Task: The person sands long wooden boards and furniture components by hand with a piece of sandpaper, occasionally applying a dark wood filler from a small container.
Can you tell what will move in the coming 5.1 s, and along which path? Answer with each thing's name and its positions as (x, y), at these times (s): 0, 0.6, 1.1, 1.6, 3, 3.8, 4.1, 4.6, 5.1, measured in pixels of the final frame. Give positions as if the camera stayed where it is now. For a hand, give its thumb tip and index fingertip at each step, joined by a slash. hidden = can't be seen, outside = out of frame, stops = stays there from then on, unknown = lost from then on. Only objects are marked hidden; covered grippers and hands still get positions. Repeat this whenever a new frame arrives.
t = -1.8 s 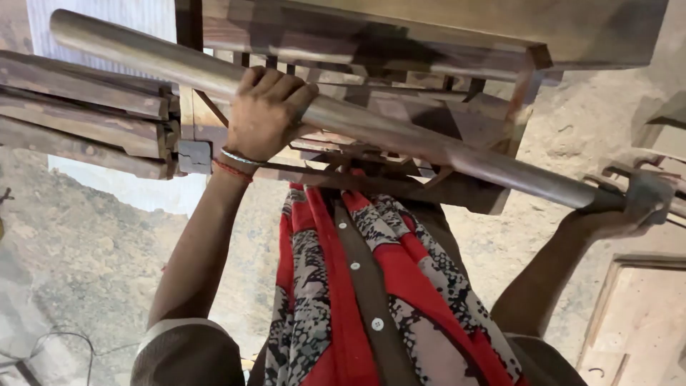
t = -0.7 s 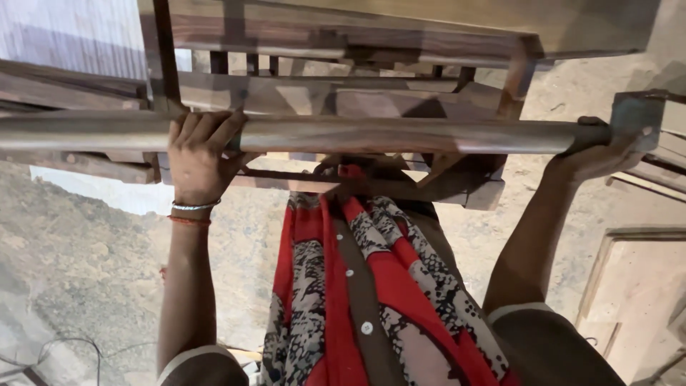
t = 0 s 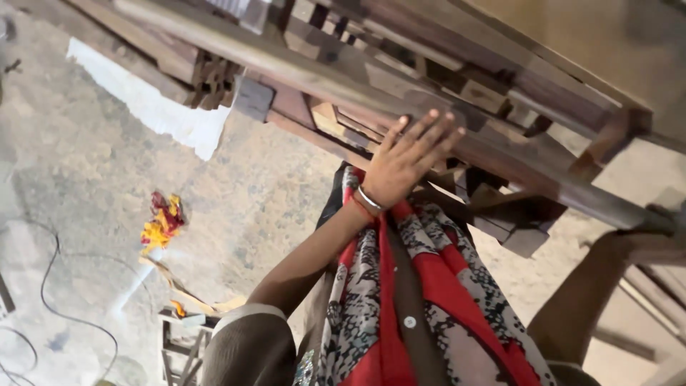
long wooden board: (375, 105) (359, 97) (361, 86) (320, 51) (330, 46) (370, 65) (364, 54) (348, 57) (331, 50)
flat metal putty scraper: hidden hidden hidden (426, 96) (375, 110) hidden hidden hidden hidden
left hand: (430, 156)/(458, 128) (276, 80)/(260, 26) (318, 95)/(299, 36) (334, 81)/(312, 19) (324, 65)/(306, 0) (320, 71)/(302, 6) (292, 66)/(302, 14) (294, 72)/(305, 16) (291, 78)/(311, 21)
right hand: outside outside/(663, 208) (640, 173)/(626, 160) (419, 104)/(424, 97) (372, 105)/(370, 84) (511, 81)/(503, 78) (535, 102)/(523, 99) (526, 79)/(516, 76) (479, 59)/(478, 51)

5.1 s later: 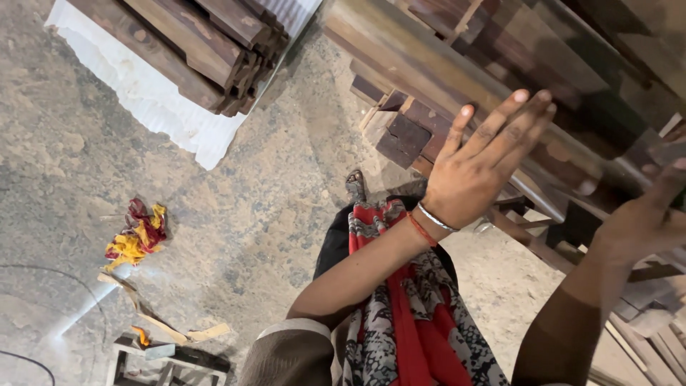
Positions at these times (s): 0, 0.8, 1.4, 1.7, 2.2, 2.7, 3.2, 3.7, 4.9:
long wooden board: (514, 127) (517, 152) (522, 168) (537, 178) (539, 171) (536, 165) (534, 165) stops
flat metal putty scraper: hidden outside outside outside (634, 240) (605, 250) (628, 249) (616, 244) (627, 247)
left hand: (485, 152)/(547, 113) (492, 151)/(515, 109) (542, 192)/(580, 171) (534, 202)/(577, 174) (538, 202)/(583, 172) (542, 186)/(581, 168) (546, 188)/(581, 168) (542, 190)/(579, 169) (539, 195)/(575, 172)
right hand: (674, 172)/(669, 162) outside outside (685, 237)/(681, 225) (636, 243)/(640, 229) (601, 248)/(605, 234) (634, 239)/(625, 229) (627, 235)/(616, 225) (637, 239)/(619, 233)

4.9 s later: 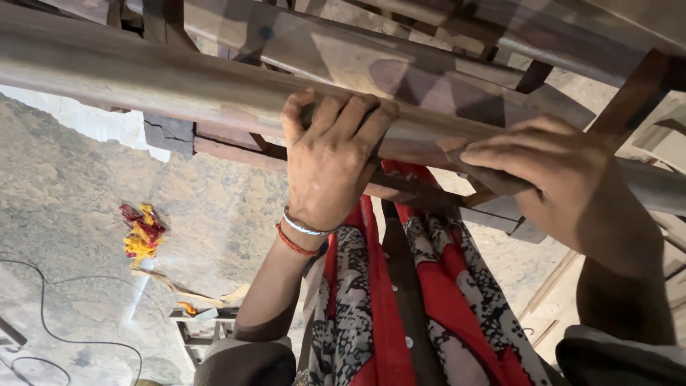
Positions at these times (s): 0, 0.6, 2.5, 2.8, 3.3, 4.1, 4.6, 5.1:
flat metal putty scraper: (490, 172) (494, 141) (531, 167) (474, 176) (446, 183) (451, 182) (480, 169) (452, 176)
left hand: (377, 142)/(392, 104) (369, 139)/(391, 107) (393, 147)/(391, 88) (394, 149)/(389, 88) (394, 149)/(388, 81) (389, 153)/(387, 74) (393, 157)/(384, 81) (392, 155)/(390, 81)
right hand: (504, 156)/(474, 159) (500, 145)/(479, 135) (515, 164)/(513, 150) (475, 169)/(472, 154) (444, 173)/(448, 151) (435, 172)/(439, 154) (475, 167)/(469, 155) (455, 167)/(449, 153)

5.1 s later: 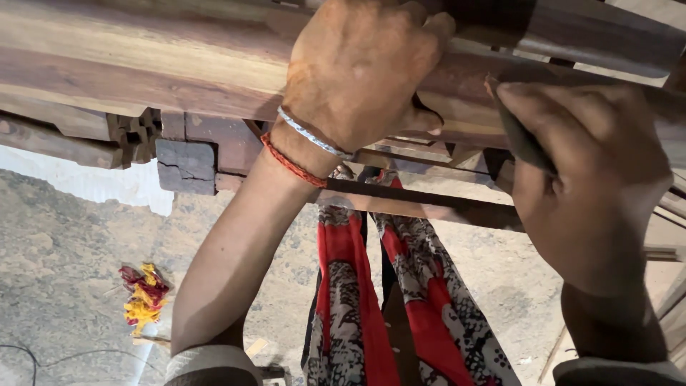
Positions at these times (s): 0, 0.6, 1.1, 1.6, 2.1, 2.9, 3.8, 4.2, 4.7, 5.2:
long wooden board: (375, 84) (381, 90) (372, 87) (375, 88) (380, 84) (402, 87) (397, 72) (323, 71) (331, 87) (377, 110)
flat metal putty scraper: (519, 131) (554, 153) (523, 134) (556, 148) (530, 143) outside (668, 73) outside outside (658, 99)
left hand: (435, 121)/(435, 26) (435, 128)/(420, 44) (432, 122)/(421, 33) (434, 126)/(419, 37) (433, 126)/(425, 29) (450, 104)/(384, 54) (409, 55)/(407, 48) (351, 104)/(316, 41) (336, 101)/(285, 80) (311, 80)/(277, 77)
right hand: (522, 119)/(515, 100) (518, 142)/(522, 123) (528, 117)/(522, 104) (539, 122)/(527, 111) (542, 126)/(524, 120) outside (668, 72)/(671, 47) outside outside (683, 127)/(666, 98)

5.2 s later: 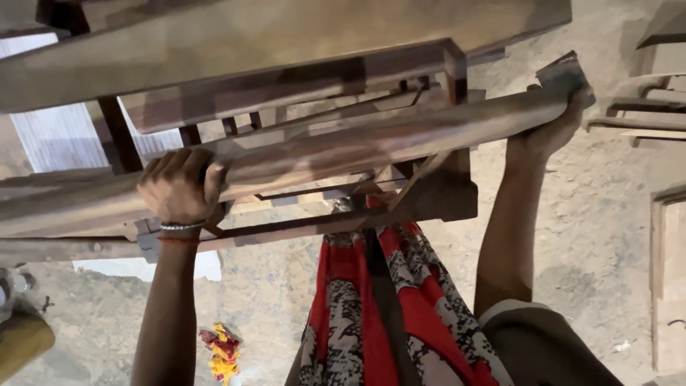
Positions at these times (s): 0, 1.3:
long wooden board: (295, 163) (306, 177)
flat metal putty scraper: (564, 78) (588, 130)
left hand: (217, 161)/(210, 162) (259, 142)/(245, 169)
right hand: (594, 96)/(574, 75) (607, 131)/(590, 118)

